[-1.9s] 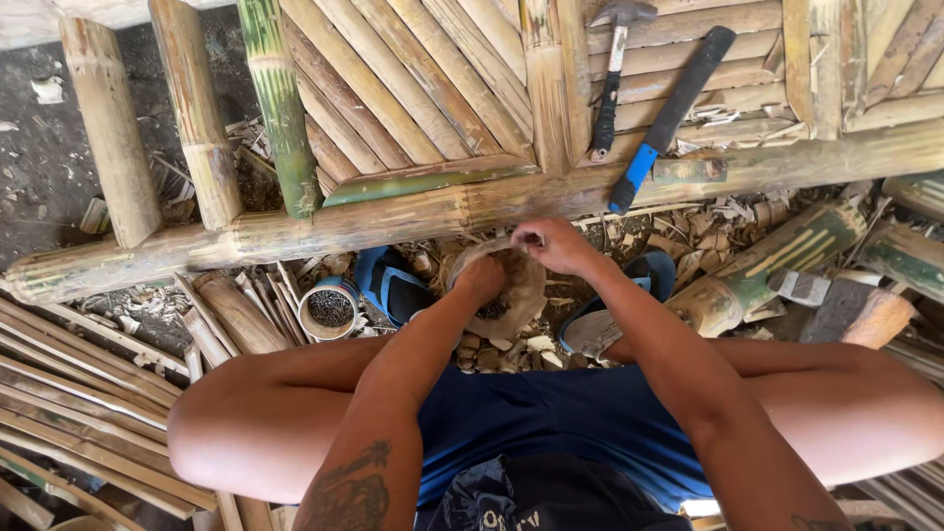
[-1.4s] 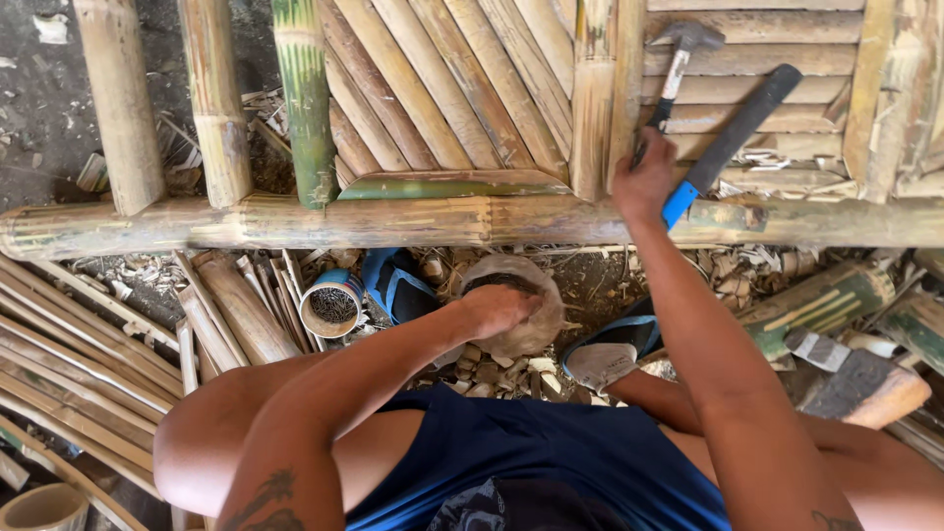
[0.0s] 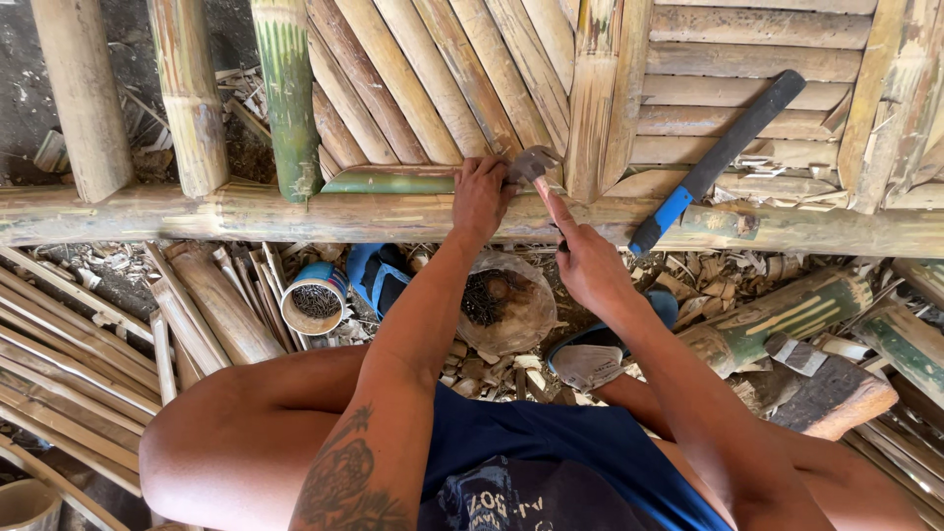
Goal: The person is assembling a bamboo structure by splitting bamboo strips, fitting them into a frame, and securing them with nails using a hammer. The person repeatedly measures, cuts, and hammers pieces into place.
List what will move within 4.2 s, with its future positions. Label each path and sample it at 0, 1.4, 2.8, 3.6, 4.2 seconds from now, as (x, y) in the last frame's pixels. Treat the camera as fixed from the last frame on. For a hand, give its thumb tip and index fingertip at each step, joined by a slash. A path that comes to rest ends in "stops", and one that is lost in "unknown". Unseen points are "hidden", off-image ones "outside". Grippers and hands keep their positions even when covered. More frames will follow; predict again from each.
claw hammer: (552, 204) (560, 203) (549, 217) (431, 198) (395, 198)
left hand: (516, 188)/(510, 175) (496, 187)/(506, 157) (491, 302)/(495, 295) (357, 189)/(348, 182) (355, 187)/(345, 177)
right hand: (562, 256)/(559, 191) (566, 243)/(573, 190) (558, 253)/(556, 204) (451, 246)/(434, 196) (414, 239)/(389, 190)

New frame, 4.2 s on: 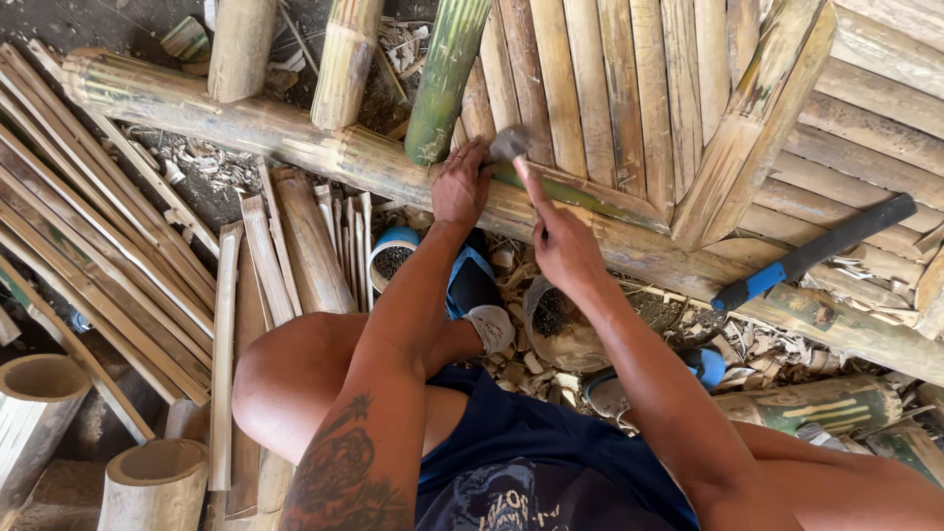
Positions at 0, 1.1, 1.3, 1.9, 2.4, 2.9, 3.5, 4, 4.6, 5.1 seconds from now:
claw hammer: (531, 184) (537, 175) (539, 175) (525, 176) (531, 177) (528, 176) (555, 167) (534, 171) (527, 200) (511, 203)
left hand: (491, 163)/(486, 151) (492, 162)/(487, 154) (493, 161)/(485, 159) (492, 160)/(485, 158) (493, 166)/(487, 156) (454, 166)/(461, 163) stops
right hand: (538, 228)/(538, 175) (538, 221)/(542, 166) (541, 223)/(550, 172) (534, 219)/(533, 172) (540, 220)/(543, 174) (534, 219)/(533, 174) (548, 215)/(567, 165) (539, 219)/(535, 173) (538, 241)/(537, 193) (529, 237)/(521, 203)

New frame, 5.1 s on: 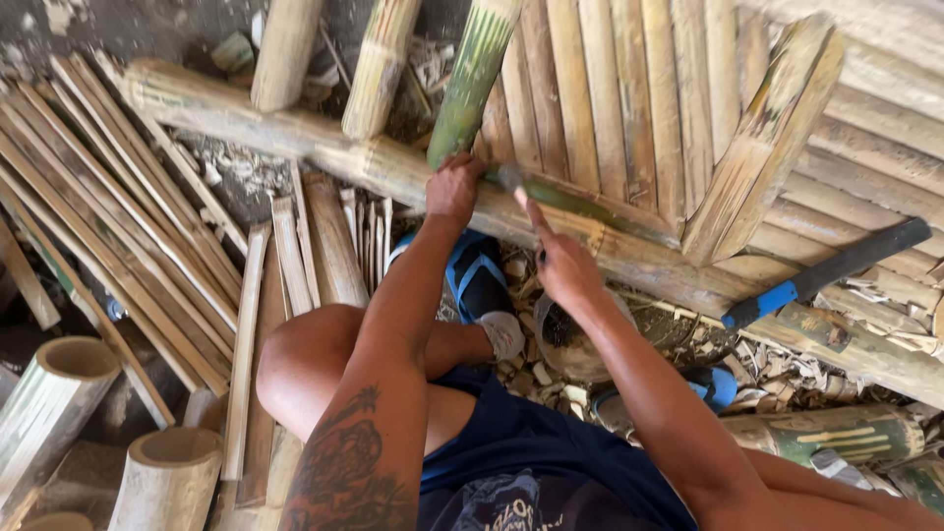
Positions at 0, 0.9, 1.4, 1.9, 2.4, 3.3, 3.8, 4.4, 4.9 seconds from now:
claw hammer: (528, 209) (797, 211) (787, 237) stops
flat split bamboo strip: (246, 351) (246, 351) (246, 351) (246, 351) (246, 351) (339, 226) (501, 192) (723, 47) (708, 1)
left hand: (473, 174)/(485, 168) (605, 209)/(612, 183) (370, 162)/(365, 154) (330, 316)/(309, 312) (308, 308)/(278, 302) (313, 255)/(322, 242) (480, 195)/(486, 174) (643, 52)/(693, 18) (653, 15)/outside
right hand: (544, 241)/(538, 209) (714, 231)/(752, 196) (501, 241)/(487, 213) (450, 270)/(438, 244) (440, 277)/(430, 257) (467, 262)/(452, 243) (534, 206)/(524, 198) (741, 87)/(737, 84) (730, 44)/(715, 52)

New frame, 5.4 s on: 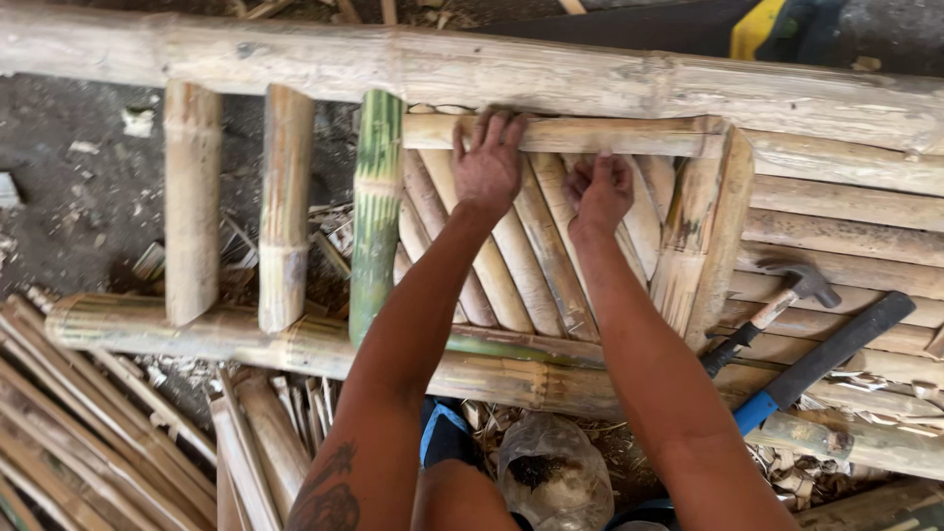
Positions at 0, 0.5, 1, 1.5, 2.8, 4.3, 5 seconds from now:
flat split bamboo strip: (561, 134) (399, 269) (301, 377) stops
flat split bamboo strip: (221, 526) (221, 526) (221, 526) (242, 514) (409, 310) (531, 149) (501, 158)
left hand: (512, 154)/(518, 117) (398, 353)/(365, 323) (298, 432)/(264, 417) outside (395, 331)/(395, 288) (530, 149)/(532, 168) (517, 165)/(520, 191)
right hand: (602, 153)/(602, 157) (417, 319)/(415, 290) (362, 402)/(356, 385) (320, 467)/(313, 451) (495, 292)/(495, 288) (616, 207)/(592, 201) (589, 210)/(587, 211)

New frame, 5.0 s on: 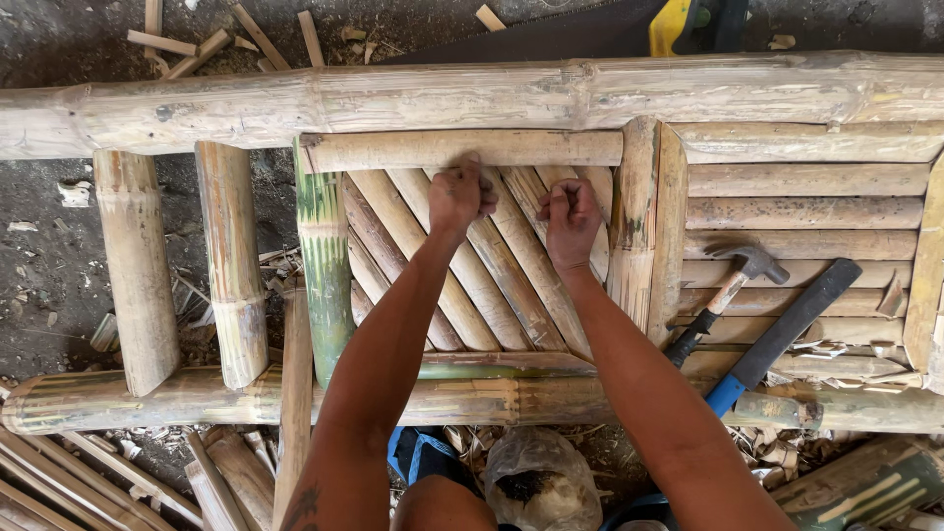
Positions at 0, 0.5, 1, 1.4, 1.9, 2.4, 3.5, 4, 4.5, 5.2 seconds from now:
machete with blue handle: (785, 333) (785, 333) (785, 333) (792, 340) (834, 383) outside outside (864, 428) (843, 405) (882, 408)
flat split bamboo strip: (460, 149) (460, 144) (467, 152) (639, 330) outside outside outside outside outside outside
left hand: (478, 155)/(486, 180) (478, 164)/(485, 125) (488, 177)/(488, 128) (628, 335)/(635, 263) (750, 500)/(721, 468) (786, 498)/(756, 492) (788, 498)/(753, 483) (778, 508)/(736, 467) (785, 505)/(745, 472) (743, 511)/(720, 445)
right hand: (557, 188)/(555, 189) (554, 186)/(553, 185) (579, 213)/(580, 204) (742, 373)/(799, 368) (781, 426)/(791, 412) outside outside (807, 495)/(823, 490) (801, 480)/(827, 484) (806, 486)/(829, 488)

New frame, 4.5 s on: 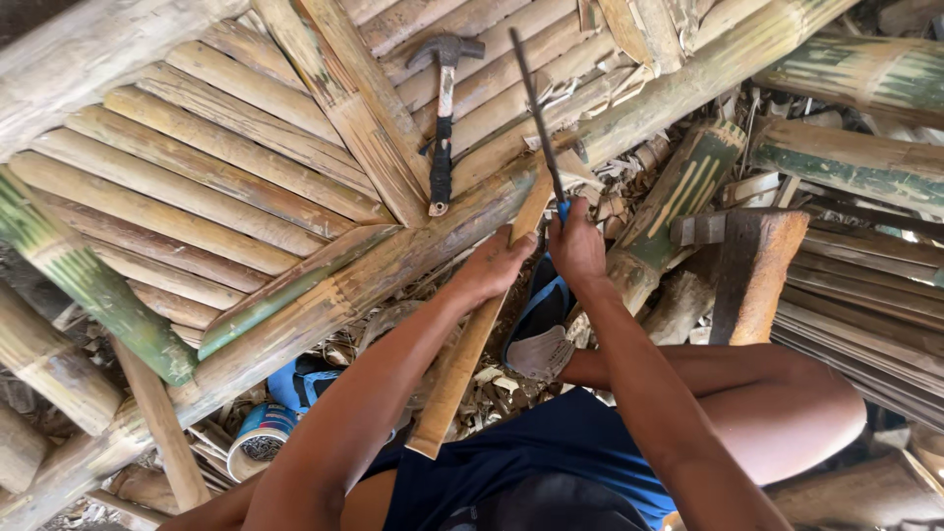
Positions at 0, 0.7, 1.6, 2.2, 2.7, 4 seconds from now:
machete with blue handle: (543, 136) (564, 119) (550, 154) (530, 134) (388, 141) (74, 252)
flat split bamboo strip: (484, 313) (478, 302) (383, 230) (352, 216) (125, 133) (129, 114)
left hand: (532, 235)/(520, 236) (518, 263)/(492, 228) (481, 216)/(461, 192) (410, 218)/(411, 164) (185, 128)/(175, 81) (157, 105)/(149, 74)
right hand: (561, 215)/(580, 205) (566, 217)/(582, 207) (568, 200)/(593, 200) (539, 189)/(553, 194) (396, 206)/(408, 210) (162, 326)/(141, 270)

